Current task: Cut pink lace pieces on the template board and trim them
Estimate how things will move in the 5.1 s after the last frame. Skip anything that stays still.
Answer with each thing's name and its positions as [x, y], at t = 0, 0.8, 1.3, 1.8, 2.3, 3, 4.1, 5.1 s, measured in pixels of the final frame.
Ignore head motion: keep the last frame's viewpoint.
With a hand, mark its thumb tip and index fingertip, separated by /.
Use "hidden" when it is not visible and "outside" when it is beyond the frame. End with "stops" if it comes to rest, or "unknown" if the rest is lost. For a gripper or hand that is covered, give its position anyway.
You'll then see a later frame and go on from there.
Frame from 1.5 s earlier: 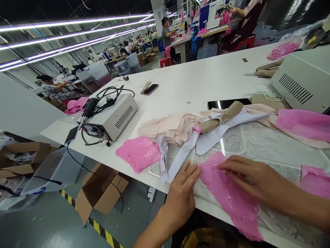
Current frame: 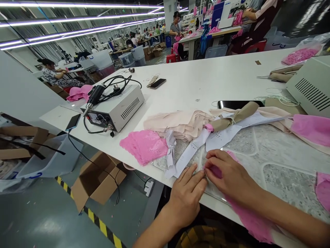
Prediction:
pink lace piece: [240, 203] [236, 201] [236, 201] [238, 201] [237, 201] [235, 200] [239, 185] [242, 188]
left hand: [196, 186]/[208, 181] [201, 189]/[208, 182] [198, 189]/[209, 183] [199, 188]/[211, 184] [198, 188]/[208, 183] [197, 187]/[208, 182] [193, 179]/[215, 174] [206, 189]/[222, 177]
right hand: [208, 166]/[207, 170] [207, 166]/[206, 171] [210, 164]/[207, 169] [214, 172]/[212, 177] [210, 167]/[209, 173] [208, 168]/[208, 175] [288, 244]/[258, 226] [285, 229]/[260, 208]

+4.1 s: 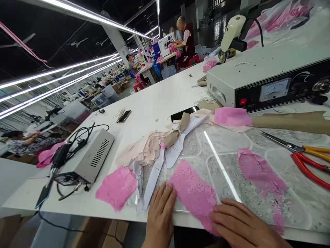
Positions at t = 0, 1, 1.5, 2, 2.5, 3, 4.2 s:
pink lace piece: [195, 193] [196, 195] [197, 195] [198, 197] [196, 197] [194, 193] [207, 174]
left hand: [163, 206]/[176, 192] [172, 211]/[180, 192] [174, 185]/[177, 179] [182, 166]/[180, 164] [180, 165]/[181, 167] [174, 163]/[172, 169] [219, 210]/[222, 207]
right hand: [233, 233]/[213, 228] [230, 218]/[212, 207] unknown

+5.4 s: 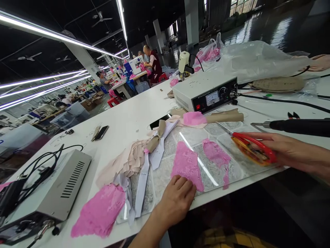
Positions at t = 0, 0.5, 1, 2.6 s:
pink lace piece: [187, 165] [187, 165] [187, 165] [197, 179]
red and yellow handled scissors: [247, 145] [251, 225] [252, 215] [239, 200]
left hand: [193, 192]/[196, 189] [194, 190]/[195, 191] [197, 191]/[200, 193] [207, 211]/[215, 206]
right hand: [248, 139]/[233, 137] [238, 227]/[231, 202] [235, 215]/[227, 200] [218, 194]/[224, 190]

